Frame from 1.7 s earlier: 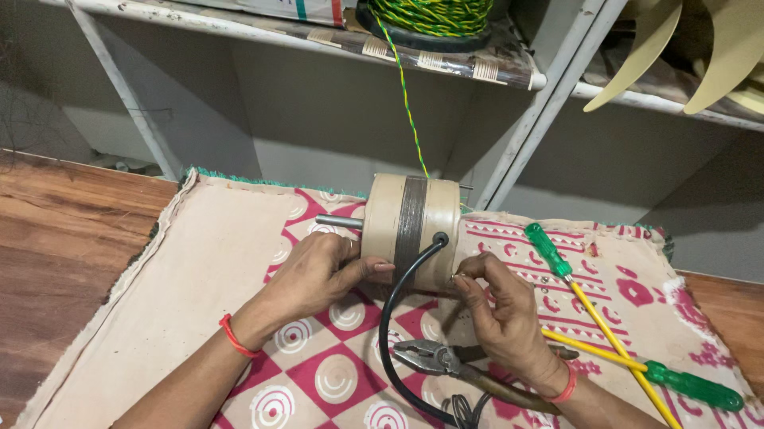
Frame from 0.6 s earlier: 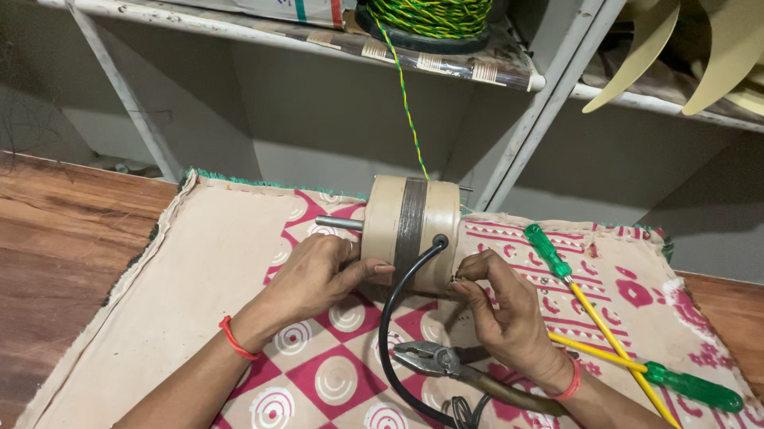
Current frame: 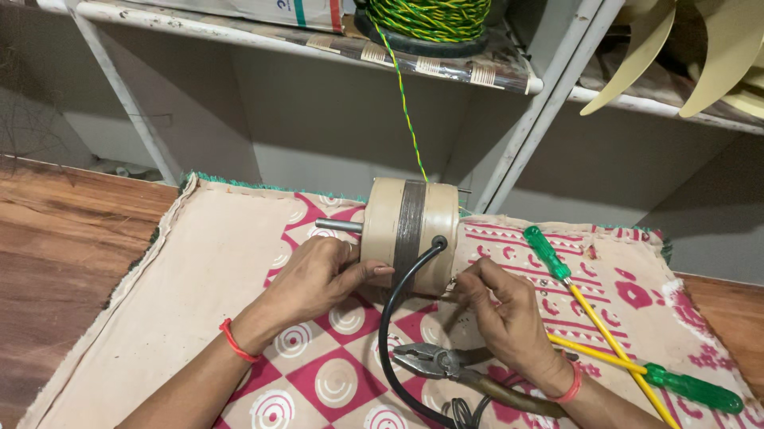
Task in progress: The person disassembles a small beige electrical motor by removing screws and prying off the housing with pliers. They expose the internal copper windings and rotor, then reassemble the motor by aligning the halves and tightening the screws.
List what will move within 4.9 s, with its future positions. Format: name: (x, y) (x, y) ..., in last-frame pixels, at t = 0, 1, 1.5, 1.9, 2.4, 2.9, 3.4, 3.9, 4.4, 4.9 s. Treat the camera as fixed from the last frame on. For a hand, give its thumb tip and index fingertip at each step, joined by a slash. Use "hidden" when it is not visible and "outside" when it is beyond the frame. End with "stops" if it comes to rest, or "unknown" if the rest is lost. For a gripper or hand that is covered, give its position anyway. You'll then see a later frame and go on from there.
left hand: (382, 265)/(355, 286) (380, 266)/(364, 285) (387, 266)/(381, 277) (385, 267)/(375, 283) (383, 267)/(368, 283) (383, 268)/(371, 283) (383, 266)/(384, 275) stops
right hand: (461, 280)/(463, 291) (458, 288)/(465, 279) (462, 285)/(466, 291) (463, 288)/(465, 278) (466, 290)/(468, 285) (466, 277)/(464, 292) (465, 291)/(469, 284) (468, 273)/(463, 291) (480, 284)/(486, 286) (505, 289)/(502, 274)

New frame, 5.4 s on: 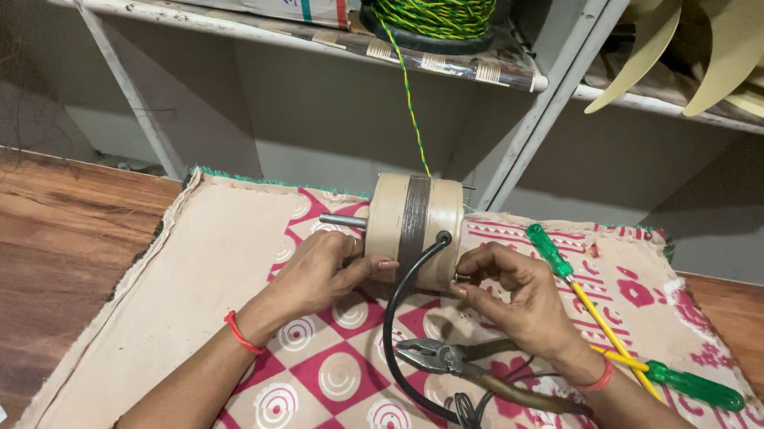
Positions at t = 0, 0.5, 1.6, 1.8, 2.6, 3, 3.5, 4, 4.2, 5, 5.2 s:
small metal nut: (457, 278) (458, 276) (457, 279) (457, 280) (460, 281) (461, 282) (474, 277) hidden hidden hidden hidden
left hand: (387, 264)/(382, 274) (387, 264)/(383, 273) (390, 265)/(387, 274) (387, 265)/(384, 274) (385, 269)/(380, 277) (385, 268)/(374, 281) (389, 265)/(360, 283) (388, 264)/(384, 273) (381, 284)/(372, 281) (392, 295)/(360, 218) (396, 291)/(368, 217)
right hand: (459, 292)/(460, 275) (466, 286)/(463, 274) (458, 291)/(460, 278) (459, 291)/(461, 279) (461, 291)/(465, 281) (459, 294)/(462, 280) (484, 285)/(480, 272) (524, 293)/(535, 286) (507, 291)/(503, 274) (435, 297)/(463, 301) (438, 294)/(452, 292)

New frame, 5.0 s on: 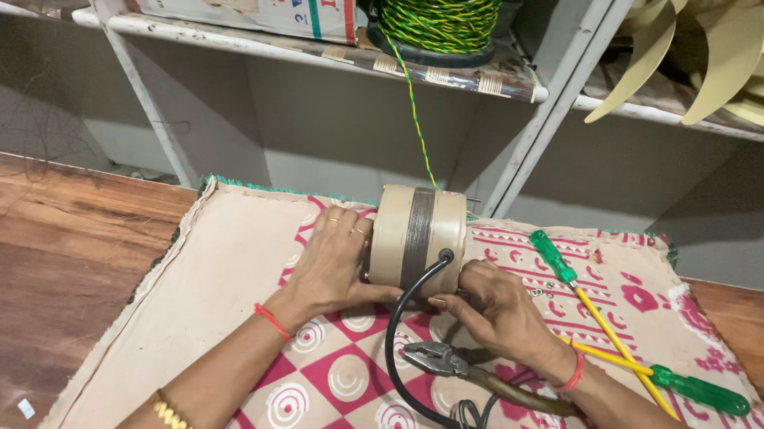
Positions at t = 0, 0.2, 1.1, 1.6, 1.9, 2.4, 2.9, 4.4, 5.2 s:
beige electric motor with black cable: (418, 241) (416, 241) (408, 251) (418, 259) (413, 252) (414, 255) (413, 255) (408, 242) (408, 243)
pliers with olive-brown handles: (467, 365) (467, 365) (467, 365) (467, 365) (467, 365) (467, 365) (469, 368) (522, 309) (537, 302)
small metal nut: hidden hidden (460, 306) (460, 306) (460, 306) (460, 306) (460, 306) (459, 275) (458, 276)
left hand: (397, 300)/(366, 225) (401, 297)/(374, 224) (390, 253)/(346, 209) (402, 257)/(368, 231) (395, 237)/(370, 238) (395, 240)/(366, 198) (464, 286)/(417, 209) (465, 253)/(411, 196) (462, 255)/(407, 195)
right hand: (440, 302)/(468, 306) (443, 300)/(457, 298) (448, 260)/(447, 271) (484, 234)/(470, 270) (483, 309)/(494, 307) (521, 340)/(528, 321) (526, 422)/(498, 367) (558, 352)/(528, 315) (601, 366)/(553, 309)

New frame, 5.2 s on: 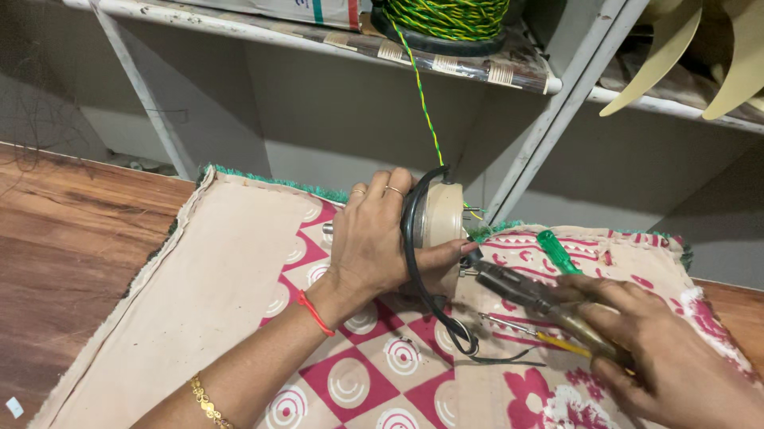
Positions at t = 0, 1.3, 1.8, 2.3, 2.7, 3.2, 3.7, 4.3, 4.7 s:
pliers with olive-brown handles: (543, 300) (550, 321) (449, 373) (438, 375) stops
left hand: (468, 252)/(411, 189) (471, 254)/(419, 187) (472, 258)/(412, 196) (466, 256)/(418, 186) (461, 262)/(416, 188) (455, 258)/(411, 186) stops
right hand: (606, 366)/(558, 308) (619, 373)/(571, 328) (506, 402)/(475, 369) (460, 283)/(465, 280) (459, 308)/(478, 279) (454, 307)/(473, 275) stops

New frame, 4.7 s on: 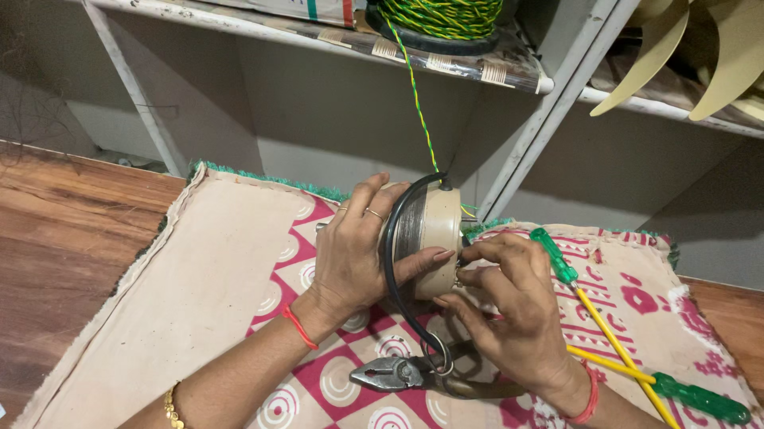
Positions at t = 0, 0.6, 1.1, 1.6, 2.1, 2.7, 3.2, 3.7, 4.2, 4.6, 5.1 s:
right hand: (444, 301)/(463, 279) (448, 300)/(464, 274) (446, 300)/(468, 276) (446, 300)/(466, 291) (445, 300)/(466, 286) (446, 300)/(468, 294) (461, 284)/(468, 293) (468, 269)/(467, 291) (468, 278)/(463, 295) (462, 302)/(468, 286) (460, 302)/(470, 285)

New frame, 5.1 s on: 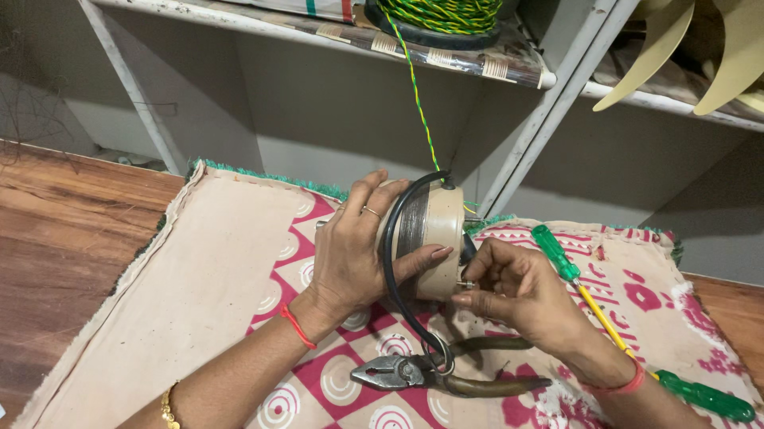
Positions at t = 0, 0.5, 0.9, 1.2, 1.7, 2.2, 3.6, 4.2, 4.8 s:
left hand: (446, 255)/(404, 184) (447, 253)/(404, 182) (438, 245)/(397, 177) (425, 239)/(387, 176) stops
right hand: (462, 300)/(472, 282) (465, 284)/(471, 296) (471, 267)/(466, 292) (465, 292)/(475, 288) (469, 283)/(470, 302) (470, 267)/(466, 299) (469, 291)/(476, 305) (470, 272)/(472, 308) (542, 255)/(549, 252)

